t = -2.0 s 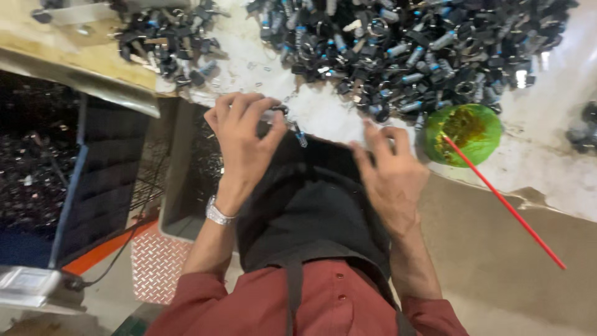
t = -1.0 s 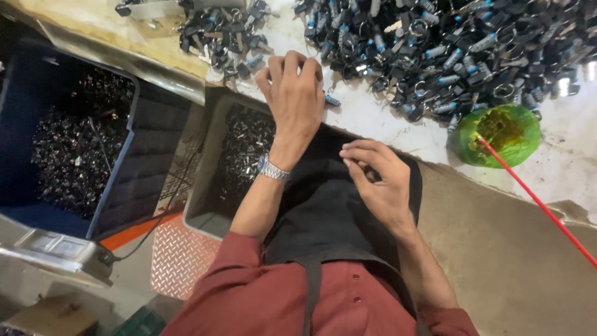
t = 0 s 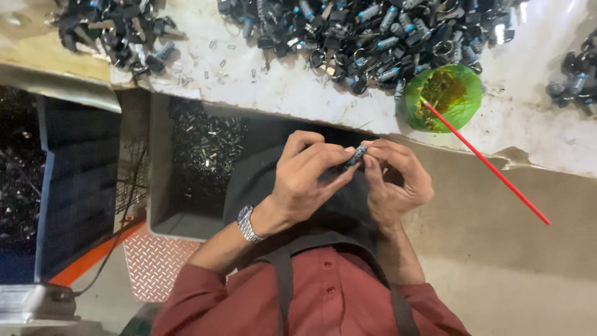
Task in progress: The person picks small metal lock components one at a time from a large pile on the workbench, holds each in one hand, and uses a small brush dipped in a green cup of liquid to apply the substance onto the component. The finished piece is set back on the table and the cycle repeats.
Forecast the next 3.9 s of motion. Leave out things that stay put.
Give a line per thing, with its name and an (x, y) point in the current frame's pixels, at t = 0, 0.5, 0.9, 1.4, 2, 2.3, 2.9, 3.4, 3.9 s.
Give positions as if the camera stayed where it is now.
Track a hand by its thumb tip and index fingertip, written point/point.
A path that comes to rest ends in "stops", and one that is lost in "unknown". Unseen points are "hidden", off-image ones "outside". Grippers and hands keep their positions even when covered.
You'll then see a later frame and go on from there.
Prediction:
red-handled paintbrush: (485, 162) (485, 162) (487, 181) (441, 191) (506, 183) (477, 231) stops
lock cylinder with black keys: hidden hidden hidden hidden hidden hidden (327, 116) (343, 146) (358, 166)
left hand: (352, 164)/(349, 151) (357, 170)/(354, 154) (352, 159)/(351, 143) (353, 161)/(351, 143) (272, 141)/(270, 122) (338, 105)/(351, 85) (314, 136)/(308, 121) (335, 158)/(336, 132) (355, 183)/(358, 157)
right hand: (367, 150)/(375, 148) (436, 158)/(440, 153) (526, 211)/(505, 191) (470, 205)/(455, 188) (501, 179)/(484, 167) (409, 166)/(405, 168) (373, 129)/(384, 113) (379, 135)/(376, 125) (373, 165)/(381, 160)

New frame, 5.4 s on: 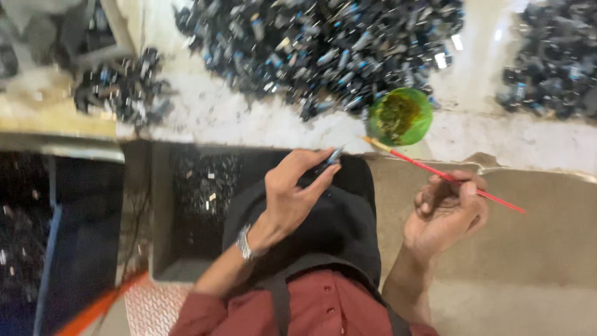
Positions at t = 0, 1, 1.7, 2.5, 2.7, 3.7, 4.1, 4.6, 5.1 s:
red-handled paintbrush: (444, 175) (458, 155) (458, 155) (458, 155) (458, 155) (433, 179) (466, 168) (438, 147) (438, 147)
lock cylinder with black keys: hidden (324, 109) (271, 122) (335, 168) (332, 171) (337, 154) (264, 148) hidden hidden
left hand: (335, 167)/(329, 148) (307, 138)/(311, 118) (265, 131)/(269, 116) (326, 176)/(326, 165) (331, 180)/(327, 160) (337, 167)/(331, 146) (268, 153)/(260, 141) (283, 87)/(283, 64) (287, 87)/(271, 64)
right hand: (478, 187)/(460, 178) (370, 161)/(374, 165) (317, 161)/(323, 127) (343, 176)/(350, 171) (379, 159)/(388, 160) (451, 191)/(441, 179) (476, 172)/(469, 161) (357, 165)/(363, 157) (309, 161)/(302, 153)

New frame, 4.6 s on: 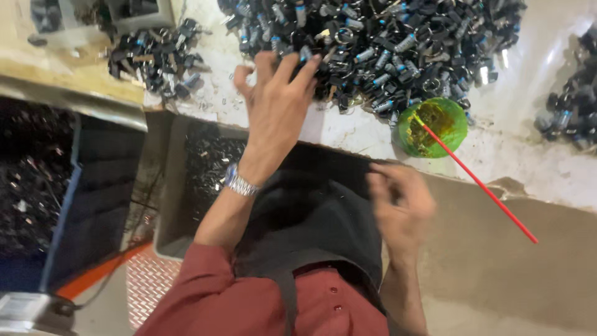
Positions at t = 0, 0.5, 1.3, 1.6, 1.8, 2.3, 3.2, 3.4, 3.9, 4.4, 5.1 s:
red-handled paintbrush: (476, 179) (476, 179) (476, 179) (476, 179) (476, 179) (476, 179) (476, 179) (476, 179) (476, 179) (476, 179) (464, 174)
lock cylinder with black keys: hidden hidden hidden (258, 62) (301, 119) (314, 133) (333, 170) (342, 165) (346, 170) (347, 180) (337, 162)
left hand: (310, 81)/(314, 58) (315, 83)/(302, 56) (285, 86)/(285, 75) (251, 66)/(251, 60) (290, 116)/(303, 112) (303, 137)/(315, 121) (317, 176)/(321, 166) (325, 171)/(328, 160) (338, 178)/(339, 161) (344, 190)/(342, 173) (333, 171)/(334, 153)
right hand: (374, 174)/(381, 166) (325, 163)/(320, 154) (320, 165)/(321, 156) (320, 138)/(319, 131) (315, 125)/(314, 121) (321, 143)/(326, 137) (348, 182)/(352, 175) (359, 179)/(364, 173) (356, 177)/(363, 172) (356, 184)/(364, 180) (441, 178)/(449, 169)

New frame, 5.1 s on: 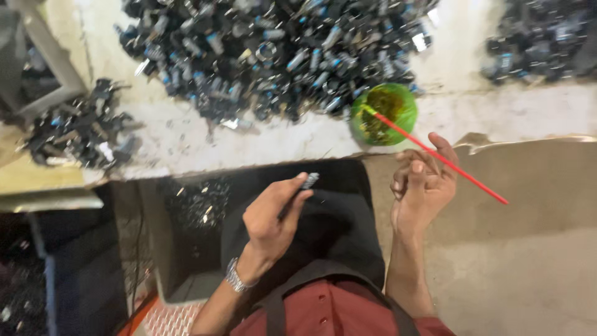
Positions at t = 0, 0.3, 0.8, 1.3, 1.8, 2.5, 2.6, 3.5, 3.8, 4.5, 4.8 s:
red-handled paintbrush: (437, 155) (451, 160) (410, 176) (426, 169) (442, 148) stops
lock cylinder with black keys: (309, 181) (306, 173) (312, 166) (318, 170) hidden hidden hidden hidden hidden hidden hidden
lock cylinder with black keys: (233, 122) (233, 122) (233, 122) (233, 122) (233, 122) (211, 161) (231, 153) (260, 153) (253, 155) (305, 176) (312, 183)
left hand: (308, 189)/(303, 174) (305, 182)/(297, 166) (313, 175)/(301, 161) (320, 180)/(310, 165) (242, 163)/(246, 142) (208, 162)/(202, 143) (230, 159)/(221, 136) (260, 162)/(257, 140) (250, 162)/(249, 139) (300, 182)/(296, 164) (308, 190)/(308, 175)
right hand: (416, 160)/(421, 148) (479, 165)/(451, 157) (441, 177)/(421, 174) (455, 172)/(435, 169) (414, 150)/(407, 161) (282, 170)/(289, 152) (297, 180)/(288, 169) (307, 161)/(303, 148) (305, 157)/(306, 147) (316, 180)/(320, 172) (322, 186)/(323, 179)

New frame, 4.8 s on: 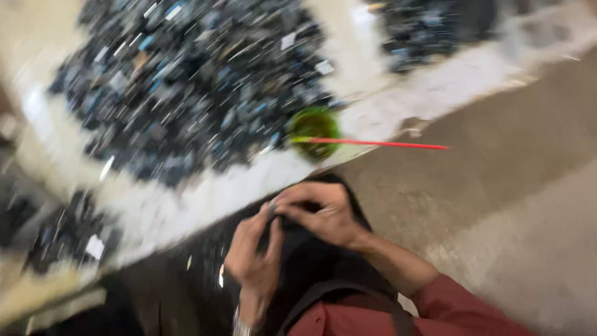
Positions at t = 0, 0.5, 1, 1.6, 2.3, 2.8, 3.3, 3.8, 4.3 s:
red-handled paintbrush: (369, 143) (369, 143) (376, 152) (340, 184) (337, 153) (260, 215) stops
lock cylinder with black keys: (271, 211) (282, 216) (256, 206) (262, 199) hidden hidden hidden hidden hidden
lock cylinder with black keys: hidden hidden hidden hidden hidden (167, 210) (159, 208) (199, 219) (195, 223)
left hand: (274, 218)/(266, 205) (280, 226)/(266, 211) (262, 214)/(248, 201) (271, 206)/(255, 193) (199, 239)/(177, 230) (173, 211)/(161, 209) (178, 212)/(171, 198) (209, 226)/(188, 212) (205, 226)/(185, 216)
right hand: (283, 210)/(282, 204) (303, 199)/(310, 194) (409, 141)/(385, 151) (380, 167)/(363, 174) (371, 144)/(364, 146) (243, 214)/(235, 182) (240, 213)/(231, 182) (237, 184)/(232, 177) (236, 190)/(232, 177)

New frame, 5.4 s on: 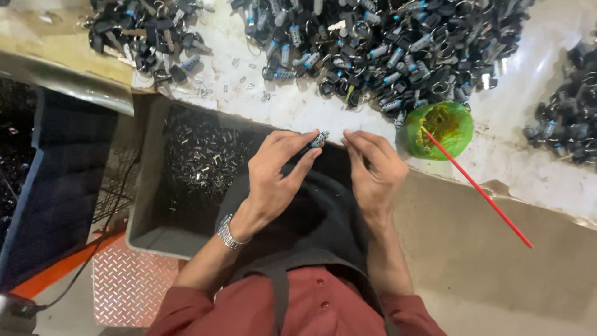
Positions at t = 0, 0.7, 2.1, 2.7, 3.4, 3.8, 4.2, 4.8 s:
red-handled paintbrush: (477, 187) (477, 187) (453, 194) (490, 191) (482, 182) stops
lock cylinder with black keys: (318, 141) (346, 166) (367, 159) (312, 144) hidden hidden hidden hidden
lock cylinder with black keys: hidden hidden hidden hidden (292, 94) (347, 150) (364, 171) (369, 175)
left hand: (316, 151)/(313, 130) (343, 178)/(341, 158) (363, 170)/(365, 150) (315, 153)/(313, 137) (299, 102)/(286, 89) (341, 162)/(344, 138) (358, 183)/(361, 164) (363, 185)/(368, 168)
right hand: (347, 142)/(350, 135) (356, 163)/(362, 159) (487, 216)/(466, 205) (499, 208)/(485, 198) (321, 156)/(340, 115) (367, 169)/(370, 161) (373, 172)/(380, 169) (375, 178)/(385, 174)

